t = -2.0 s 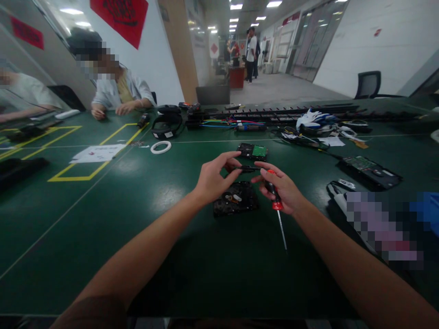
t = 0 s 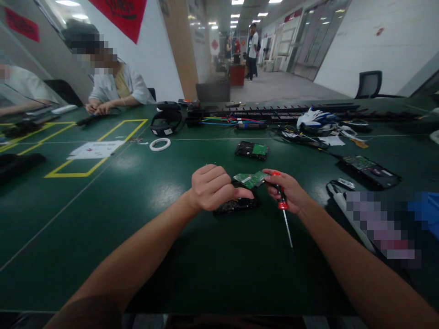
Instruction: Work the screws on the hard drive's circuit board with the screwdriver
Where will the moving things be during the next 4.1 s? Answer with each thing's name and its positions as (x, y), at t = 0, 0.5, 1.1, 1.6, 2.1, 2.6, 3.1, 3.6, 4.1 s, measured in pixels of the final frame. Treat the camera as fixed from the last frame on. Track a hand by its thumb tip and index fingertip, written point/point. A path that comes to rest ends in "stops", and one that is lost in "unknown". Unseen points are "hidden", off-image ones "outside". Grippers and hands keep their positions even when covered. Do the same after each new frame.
green circuit board: (250, 179) (252, 184) (253, 187) (252, 186) (254, 187) (258, 187) (256, 183) stops
black hard drive: (237, 202) (237, 202) (235, 199) (240, 196) (238, 192) (241, 188) stops
left hand: (247, 194)/(223, 193) (252, 200)/(227, 203) (238, 181)/(238, 176) (231, 207)/(245, 173) (241, 175)/(238, 178) (253, 199)/(254, 184) (246, 195)/(251, 185) (245, 193)/(247, 179) (246, 206)/(248, 187)

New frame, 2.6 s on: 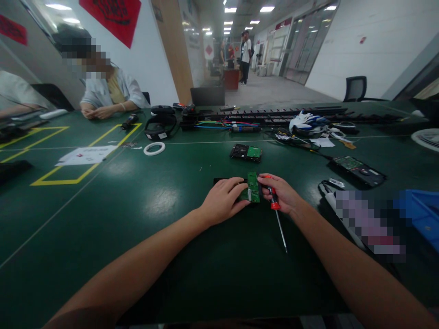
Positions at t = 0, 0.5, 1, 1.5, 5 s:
left hand: (247, 202)/(247, 187) (240, 197)/(245, 187) (239, 196)/(241, 182) (241, 208)/(242, 190) (241, 209)/(251, 188)
right hand: (257, 179)/(260, 176) (257, 179)/(259, 173) (257, 183)/(259, 178) (255, 185)/(256, 180) (251, 189)/(252, 177)

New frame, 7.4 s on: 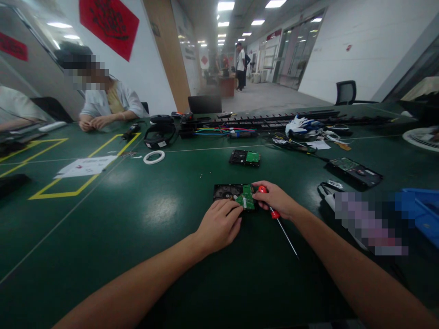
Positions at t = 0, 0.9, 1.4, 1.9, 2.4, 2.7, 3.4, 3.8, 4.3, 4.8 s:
red and black screwdriver: (275, 214) (275, 215) (277, 213) (280, 179) (274, 173) (284, 171) (278, 174) (290, 176) (280, 186) (277, 198)
green circuit board: (246, 197) (246, 199) (247, 198) (247, 196) (250, 198) (256, 209) (256, 207) (257, 208) (257, 207) (248, 203)
black hard drive: (232, 195) (233, 195) (233, 195) (233, 195) (235, 195) (240, 199) (240, 199) (240, 199) (240, 199) (240, 193)
left hand: (240, 219)/(246, 208) (237, 214)/(240, 203) (243, 220)/(244, 216) (247, 219)/(249, 207) (246, 215)/(252, 208) (252, 231)/(251, 220) (252, 231)/(255, 215) (251, 231)/(255, 215) (255, 231)/(252, 220) (239, 218)/(243, 209)
right hand: (252, 195)/(251, 185) (246, 193)/(247, 184) (251, 188)/(253, 181) (278, 170)/(291, 149) (272, 177)/(294, 148) (279, 174)/(312, 147) (275, 178)/(296, 148) (280, 174)/(318, 151) (272, 174)/(283, 154) (267, 183)/(268, 173)

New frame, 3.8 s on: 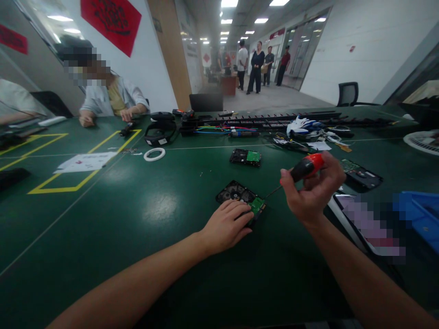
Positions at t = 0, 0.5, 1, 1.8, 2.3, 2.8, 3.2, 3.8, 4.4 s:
red and black screwdriver: (292, 176) (281, 185) (277, 198) (278, 204) stops
green circuit board: (257, 207) (257, 207) (248, 202) (243, 201) stops
left hand: (251, 230)/(255, 214) (255, 231)/(252, 219) (239, 217)/(243, 208) (201, 172)/(199, 173) (202, 172)/(203, 173) (202, 170)/(202, 171) (200, 172)/(201, 170) (198, 170)/(201, 170) (202, 172)/(203, 174)
right hand: (281, 174)/(321, 152) (273, 174)/(285, 154) (267, 183)/(269, 172) (260, 187)/(263, 180) stops

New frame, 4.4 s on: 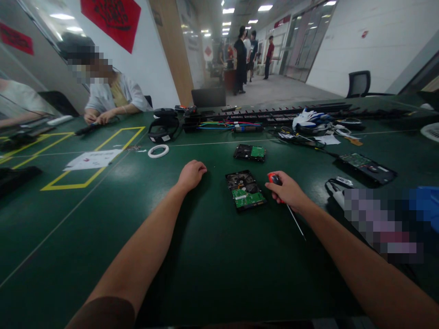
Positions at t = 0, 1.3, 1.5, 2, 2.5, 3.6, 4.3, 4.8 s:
red and black screwdriver: (285, 201) (285, 201) (285, 201) (285, 201) (284, 201) (284, 200) (286, 217) (285, 218)
left hand: (205, 169)/(206, 170) (208, 169)/(209, 170) (208, 170)/(209, 170) (208, 169)/(209, 170) (207, 168)/(208, 169) (208, 163)/(210, 161) (257, 185)/(263, 185) (255, 187)/(260, 186)
right hand: (266, 184)/(267, 177) (265, 184)/(267, 177) (265, 184)/(267, 177) (265, 184)/(267, 177) (265, 184)/(267, 177) (265, 179)/(265, 173) (259, 186)/(259, 189) (259, 187)/(260, 189)

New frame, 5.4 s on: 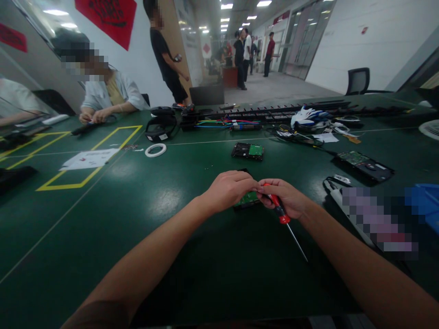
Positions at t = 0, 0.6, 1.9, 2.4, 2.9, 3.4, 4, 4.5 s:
red and black screwdriver: (284, 218) (287, 210) stops
green circuit board: (248, 198) (248, 198) (254, 196) (254, 194) (253, 195) (249, 195) (235, 190) (236, 191)
black hard drive: (246, 195) (246, 195) (244, 186) (243, 185) (242, 185) (243, 184) (243, 187) (243, 187)
left hand: (253, 188)/(258, 188) (250, 186)/(246, 187) (250, 203)/(252, 195) (251, 203)/(253, 193) (252, 203)/(253, 194) (250, 201)/(255, 193) (260, 231)/(252, 200) (263, 233)/(253, 200)
right hand: (258, 189)/(258, 190) (264, 180)/(267, 185) (264, 185)/(264, 183) stops

